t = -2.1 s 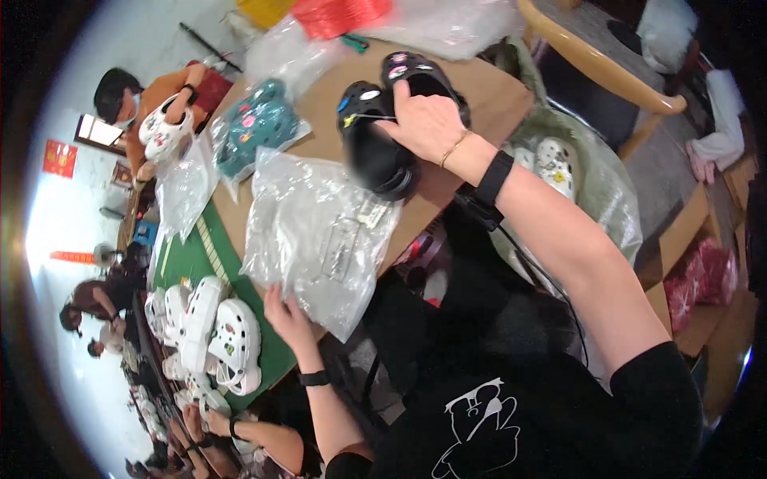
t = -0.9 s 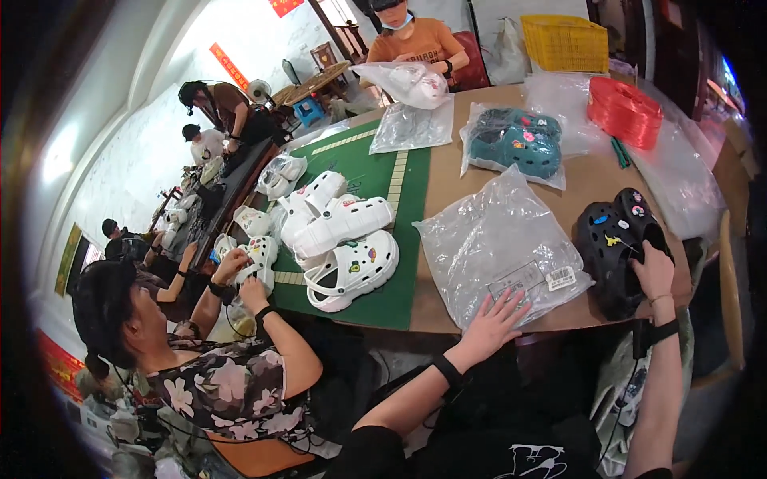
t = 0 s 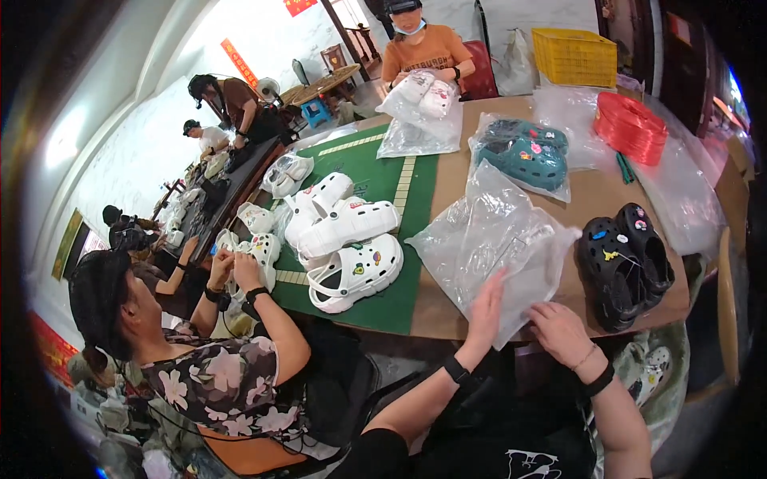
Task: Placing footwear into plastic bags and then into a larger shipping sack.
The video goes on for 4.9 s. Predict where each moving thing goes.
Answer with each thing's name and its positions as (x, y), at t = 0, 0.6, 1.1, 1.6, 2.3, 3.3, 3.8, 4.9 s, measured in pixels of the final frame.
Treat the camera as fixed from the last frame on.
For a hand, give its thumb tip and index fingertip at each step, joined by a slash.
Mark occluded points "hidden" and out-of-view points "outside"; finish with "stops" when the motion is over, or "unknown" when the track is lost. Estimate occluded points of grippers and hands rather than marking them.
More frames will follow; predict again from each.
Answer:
pair of black clogs with charms: (624, 263) (624, 263) (620, 263) (634, 263) (555, 358) (538, 319) (524, 307) (581, 350)
clear plastic bag with barcode label: (494, 251) (508, 250) (515, 254) (503, 257) (495, 247) (488, 245) (490, 261) (594, 227)
left hand: (498, 287)/(503, 272) (496, 290)/(506, 273) (490, 293)/(505, 276) (494, 291)/(500, 278) (496, 282)/(499, 268) (542, 331)/(557, 298) (557, 339)/(574, 310) (539, 332)/(553, 303)
right hand: (536, 327)/(532, 314) (566, 278)/(569, 274) (645, 267)/(657, 255) (653, 282)/(666, 255) (598, 378)/(602, 355) (565, 346)/(570, 328) (545, 350)/(551, 331) (596, 363)/(604, 347)

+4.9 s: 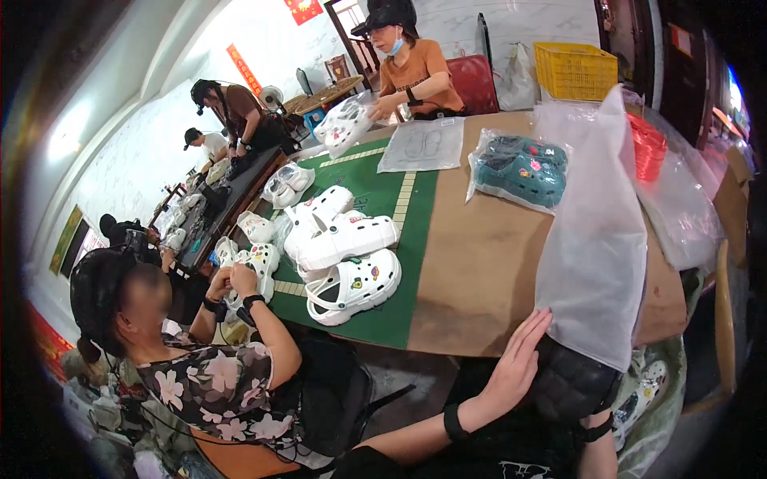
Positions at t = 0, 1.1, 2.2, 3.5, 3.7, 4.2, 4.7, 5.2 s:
pair of black clogs with charms: (578, 365) (598, 360) (541, 298) (552, 281) (550, 280) (552, 289) stops
clear plastic bag with barcode label: (593, 245) (603, 246) (553, 276) (555, 291) (556, 291) (560, 291) (556, 295) (554, 299)
left hand: (535, 349)/(550, 321) (522, 349)/(524, 331) (493, 371)/(488, 358) (500, 367)/(494, 358) (508, 363)/(498, 338) (504, 338)/(507, 304) (495, 375)/(510, 339) (602, 378)/(604, 377)
right hand: (592, 378)/(601, 362) (601, 379)/(597, 364) (552, 330)/(561, 303) (554, 309)/(560, 276) (549, 326)/(558, 291) (569, 374)/(569, 345) (609, 353)/(602, 354) (613, 362)/(614, 366)

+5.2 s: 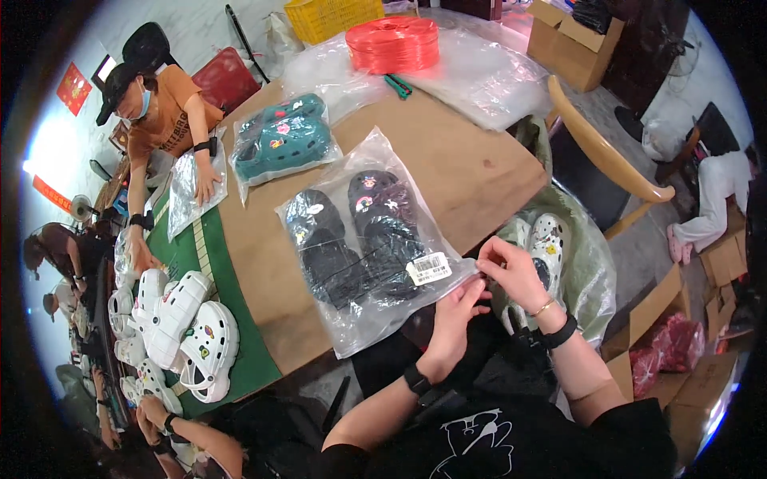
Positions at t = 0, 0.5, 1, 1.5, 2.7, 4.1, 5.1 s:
pair of black clogs with charms: (356, 237) (356, 237) (356, 237) (356, 237) (356, 237) (542, 273) (602, 250)
clear plastic bag with barcode label: (369, 245) (367, 246) (366, 252) (371, 251) (372, 246) (550, 277) (596, 262)
green woven shipping sack: (569, 257) (569, 257) (569, 257) (569, 257) (569, 257) (579, 275) (543, 298)
left hand: (478, 284)/(483, 279) (475, 275)/(478, 271) (443, 290)/(449, 293) (403, 323)/(407, 323) (398, 325)/(409, 322) (467, 284)/(470, 273) (567, 241)/(565, 243)
right hand: (480, 262)/(485, 264) (478, 263)/(481, 264) (486, 251)/(488, 258) (486, 242)/(489, 252) (493, 233)/(496, 244) (563, 297)/(580, 285) (641, 309)/(636, 301)

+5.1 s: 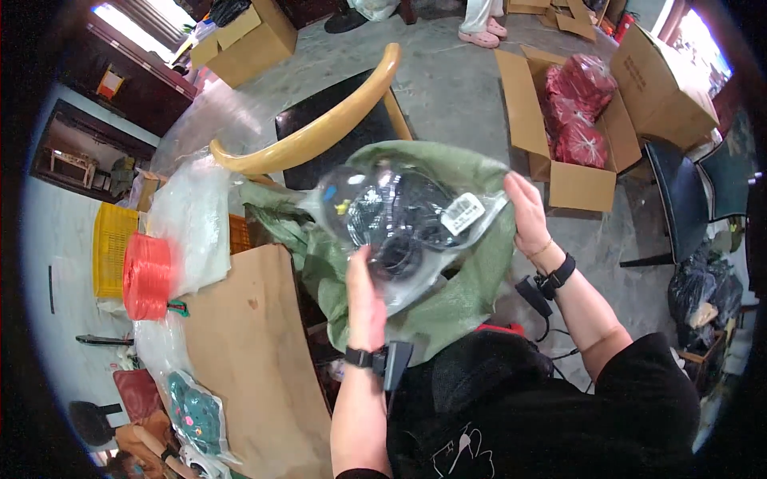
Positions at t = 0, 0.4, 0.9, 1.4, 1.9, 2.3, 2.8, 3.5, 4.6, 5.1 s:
pair of black clogs with charms: (395, 216) (425, 221) (386, 211) (386, 211) (392, 210) (413, 200) (400, 210) (399, 236) stops
clear plastic bag with barcode label: (407, 225) (428, 227) (388, 213) (388, 213) (392, 211) (412, 201) (401, 209) (399, 236) stops
green woven shipping sack: (425, 275) (406, 258) (404, 259) (408, 251) (404, 253) (383, 241) (381, 233) stops
left hand: (364, 253)/(371, 245) (437, 262)/(410, 251) (359, 288)/(333, 269) (342, 254)/(343, 258) (340, 240)/(337, 238) (258, 220)/(258, 218) (271, 219)/(263, 218) outside outside outside
right hand: (502, 180)/(491, 177) (476, 191)/(478, 194) (402, 252)/(387, 240) (401, 267)/(376, 254) (402, 242)/(376, 224) (399, 217)/(390, 208) (378, 235)/(362, 209) (394, 234)/(376, 221) (378, 305)/(346, 301) (352, 353)/(323, 348)

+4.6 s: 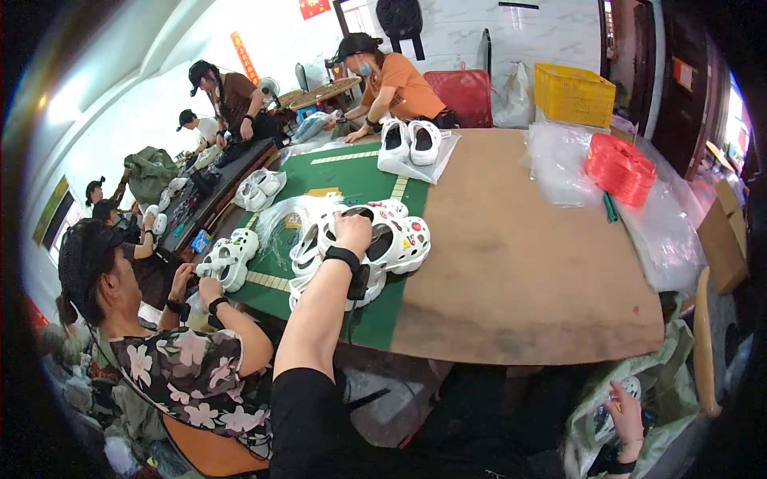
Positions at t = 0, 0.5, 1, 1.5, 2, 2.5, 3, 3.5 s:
pair of white clogs with pink and red charms: (381, 239) (477, 244) (516, 287) (508, 295) (521, 294) (529, 300) (589, 313) (592, 314)
left hand: (361, 231)/(360, 235) (453, 255)/(451, 248) (473, 272)/(466, 257) (451, 303)/(457, 289) (451, 312)/(452, 307) (477, 316)/(480, 303) (524, 224)/(525, 228) (539, 199)/(537, 203)
right hand: (607, 409)/(615, 385) (593, 389)/(599, 365) (539, 356)/(542, 333) (531, 322)/(535, 319) (527, 311)/(539, 300) (535, 310)/(536, 296) (596, 320)/(602, 304) (589, 328)/(598, 306)

